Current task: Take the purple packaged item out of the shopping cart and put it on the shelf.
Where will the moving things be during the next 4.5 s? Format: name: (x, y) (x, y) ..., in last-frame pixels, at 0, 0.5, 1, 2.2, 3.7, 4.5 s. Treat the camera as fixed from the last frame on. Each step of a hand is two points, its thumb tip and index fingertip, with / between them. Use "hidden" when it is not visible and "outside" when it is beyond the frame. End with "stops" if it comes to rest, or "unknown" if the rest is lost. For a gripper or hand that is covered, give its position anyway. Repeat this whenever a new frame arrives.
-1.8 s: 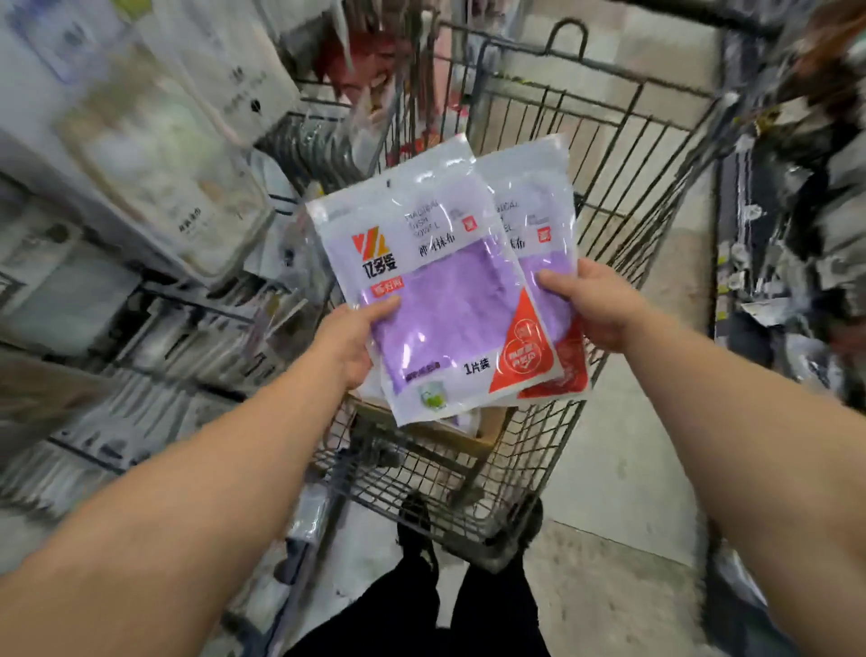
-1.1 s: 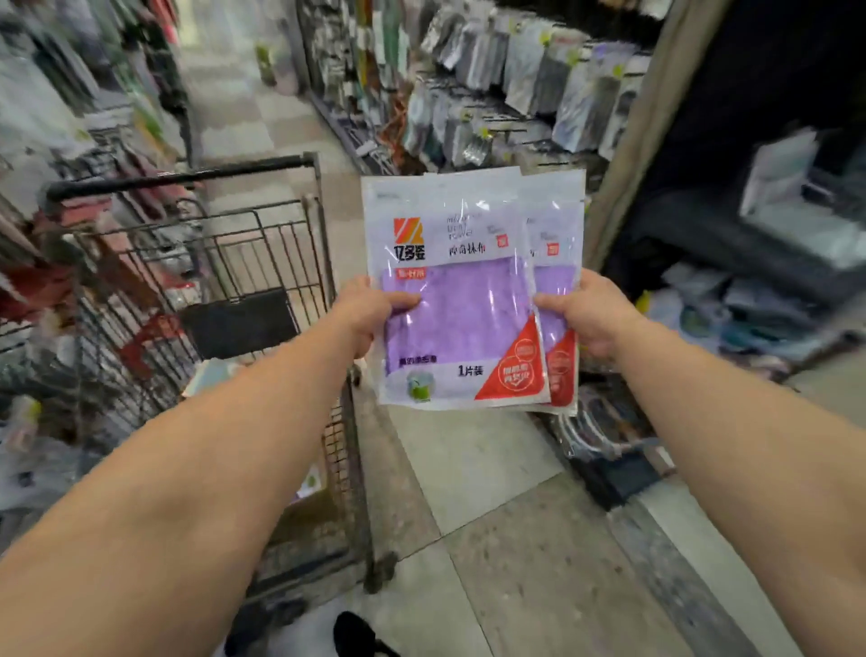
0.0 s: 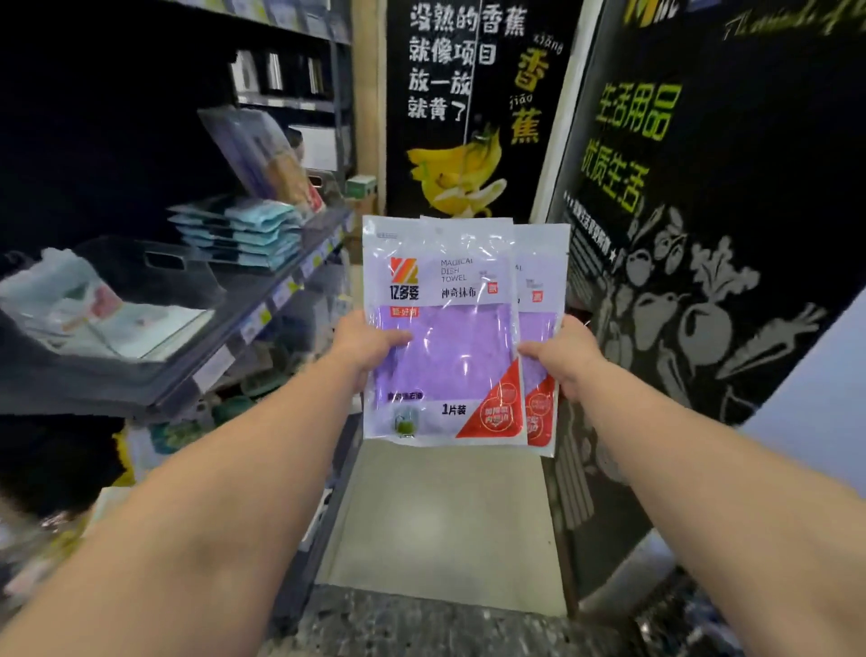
purple dish towel packet: (444, 332) (476, 271) (490, 232) (352, 175) (322, 160) (325, 160)
purple dish towel packet: (539, 336) (546, 268) (539, 225) (375, 173) (286, 162) (283, 168)
left hand: (409, 336)/(400, 321) (455, 266)/(446, 255) (475, 233)/(464, 227) (332, 189)/(326, 182) (291, 196)/(286, 186) (295, 195)/(289, 188)
right hand: (514, 347)/(520, 328) (531, 276)/(538, 262) (531, 232)/(529, 225) (376, 176)/(371, 170) (296, 163)/(291, 154) (294, 166)/(286, 159)

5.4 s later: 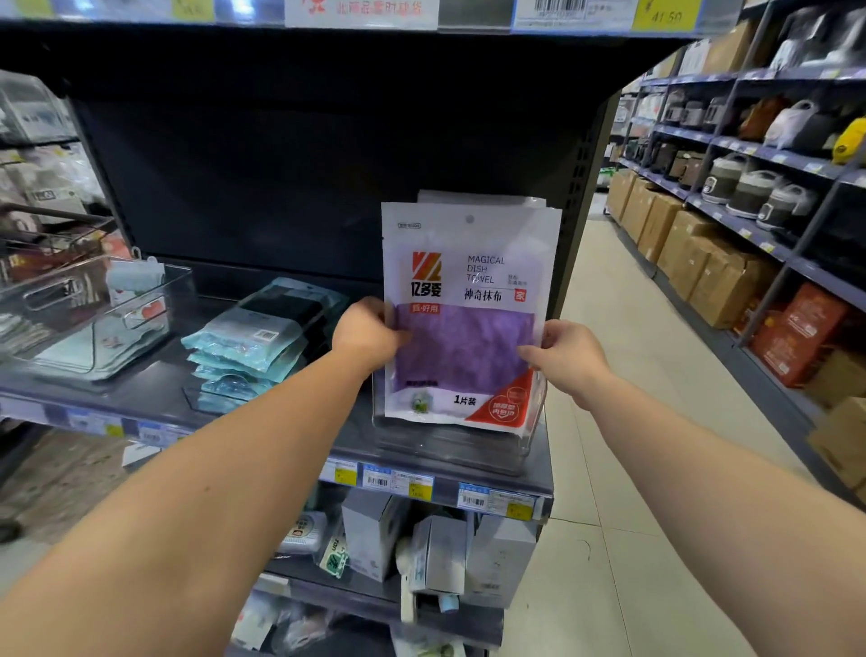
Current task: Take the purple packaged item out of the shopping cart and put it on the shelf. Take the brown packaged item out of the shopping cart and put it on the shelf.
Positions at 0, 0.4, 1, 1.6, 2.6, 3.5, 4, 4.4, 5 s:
purple dish towel packet: (467, 318) (475, 323) (472, 326) (474, 330) (364, 351) hidden hidden hidden hidden
left hand: (409, 336)/(393, 328) (417, 335)/(404, 334) (410, 333)/(400, 327) (414, 328)/(397, 345) outside outside outside outside outside
right hand: (522, 349)/(525, 351) (527, 353)/(536, 357) (519, 343)/(542, 327) (527, 343)/(542, 330) (23, 392)/(70, 339) outside outside outside outside

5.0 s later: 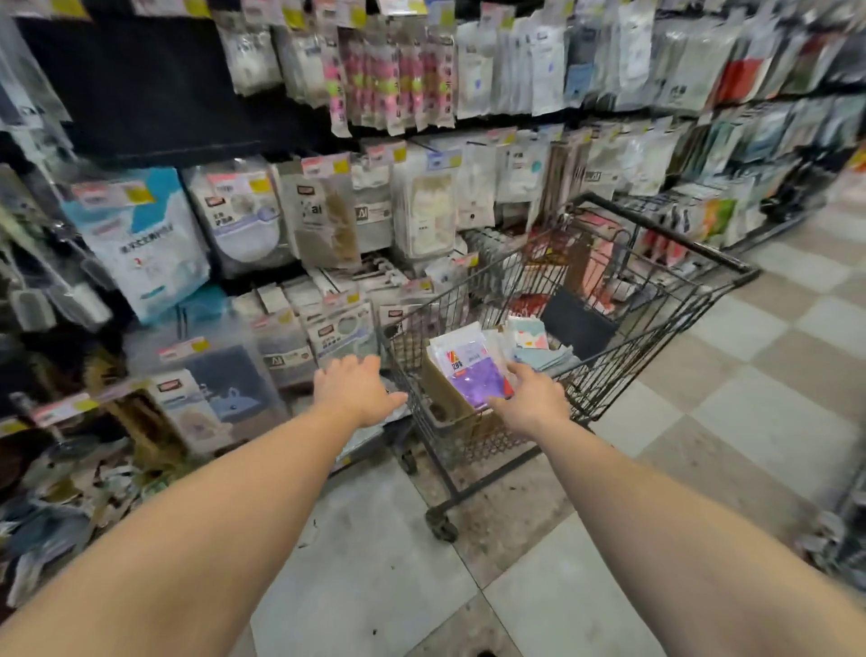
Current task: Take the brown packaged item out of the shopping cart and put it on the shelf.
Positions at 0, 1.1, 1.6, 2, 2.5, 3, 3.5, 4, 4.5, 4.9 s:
purple dish towel packet: (470, 368) (470, 368) (470, 368) (470, 368) (463, 362) (467, 348) (459, 340) (438, 378) (443, 371) (457, 340)
purple dish towel packet: hidden hidden hidden hidden hidden hidden hidden (477, 365) (481, 356) (507, 330)
left hand: (409, 390)/(372, 363) (433, 334)/(413, 330) (446, 364)/(428, 368) (446, 372)/(430, 376) (444, 370)/(426, 371) (447, 365)/(427, 367) (440, 367)/(438, 369) (430, 386)/(418, 387) (437, 381)/(426, 382) (445, 356)/(442, 350)
right hand: (487, 393)/(513, 364) (483, 326)/(498, 319) (482, 366)/(492, 363) (484, 375)/(493, 372) (480, 367)/(493, 361) (486, 351)/(489, 356) (482, 339)/(479, 335) (480, 371)/(487, 363) (485, 361)/(489, 364) (503, 337)/(507, 333)

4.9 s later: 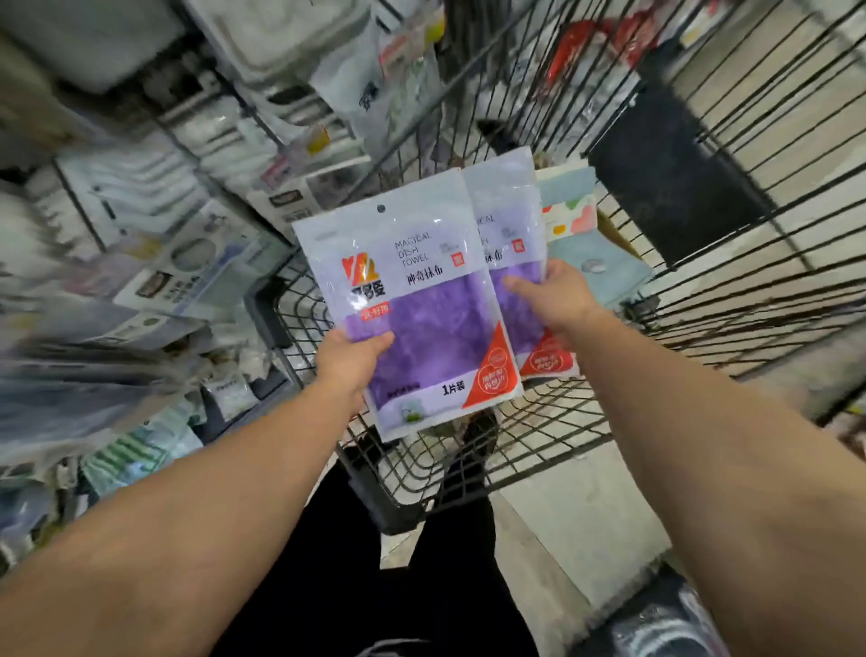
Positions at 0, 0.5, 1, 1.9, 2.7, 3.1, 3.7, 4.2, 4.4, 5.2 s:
purple dish towel packet: (410, 306) (490, 269) outside hidden hidden hidden hidden hidden hidden hidden
purple dish towel packet: (516, 267) (651, 347) outside hidden hidden hidden hidden hidden hidden hidden
left hand: (392, 339)/(384, 327) (455, 250)/(439, 237) outside unknown
right hand: (508, 282)/(516, 279) (626, 340)/(638, 327) outside unknown

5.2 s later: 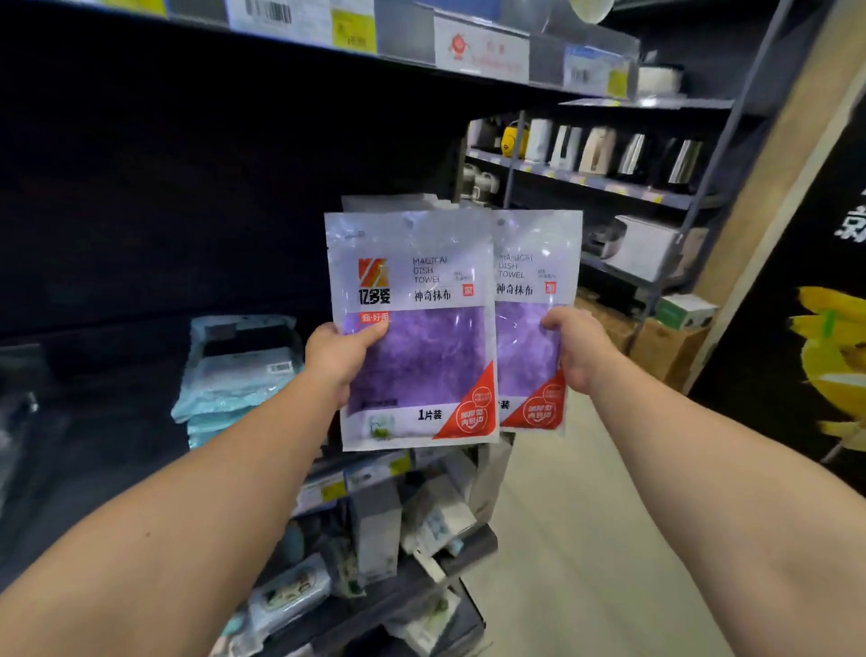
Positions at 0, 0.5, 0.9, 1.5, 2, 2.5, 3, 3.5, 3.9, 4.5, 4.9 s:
purple dish towel packet: (414, 331) (371, 318) (351, 315) (341, 318) (365, 301) (417, 292) (415, 305) (421, 303) (412, 295) (410, 300) (407, 302)
purple dish towel packet: (528, 321) (491, 291) (480, 290) (471, 286) (476, 289) hidden hidden hidden hidden hidden hidden
left hand: (387, 322)/(369, 326) (378, 310)/(361, 318) (372, 306)/(348, 319) (372, 310)/(345, 321) (392, 293)/(365, 305) (426, 314)/(413, 300) (419, 330)/(385, 294) (434, 394)/(436, 375) (420, 391)/(427, 372) (414, 388)/(445, 371) (482, 371)/(467, 374)
right hand: (536, 328)/(530, 314) (506, 289)/(490, 287) (495, 289)/(481, 280) (482, 291)/(477, 277) (479, 304)/(480, 290) (506, 285)/(494, 283) (486, 309)/(491, 304) (492, 305)/(497, 304) (484, 299)/(496, 287) (488, 312)/(496, 299) (493, 318)/(494, 304)

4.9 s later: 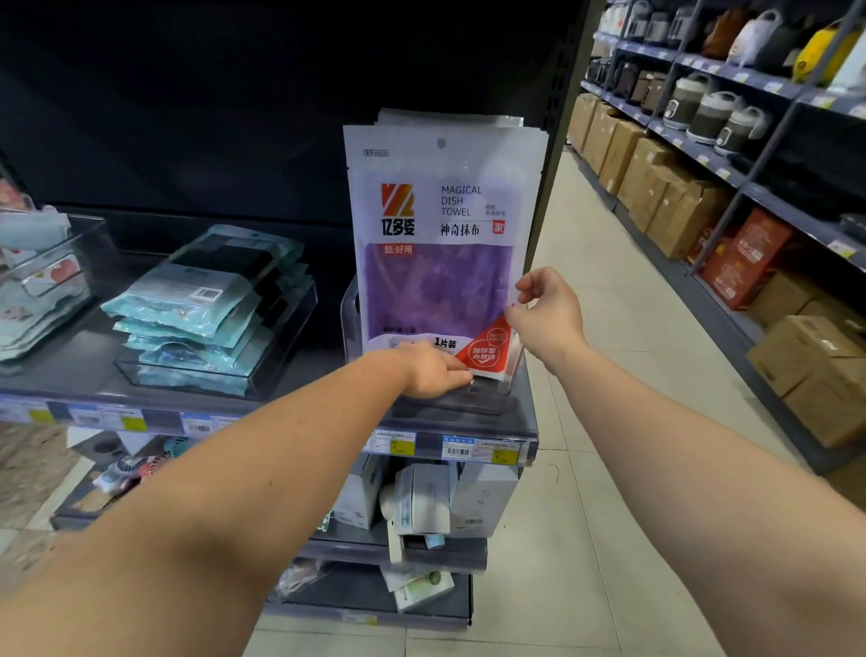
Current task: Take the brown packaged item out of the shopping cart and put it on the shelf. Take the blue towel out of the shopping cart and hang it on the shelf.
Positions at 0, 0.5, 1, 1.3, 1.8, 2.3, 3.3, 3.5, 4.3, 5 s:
left hand: (471, 372)/(467, 368) (407, 357)/(399, 324) outside outside outside outside outside outside outside outside
right hand: (512, 307)/(517, 289) (419, 279)/(424, 264) outside/(14, 288) outside outside outside outside outside outside outside

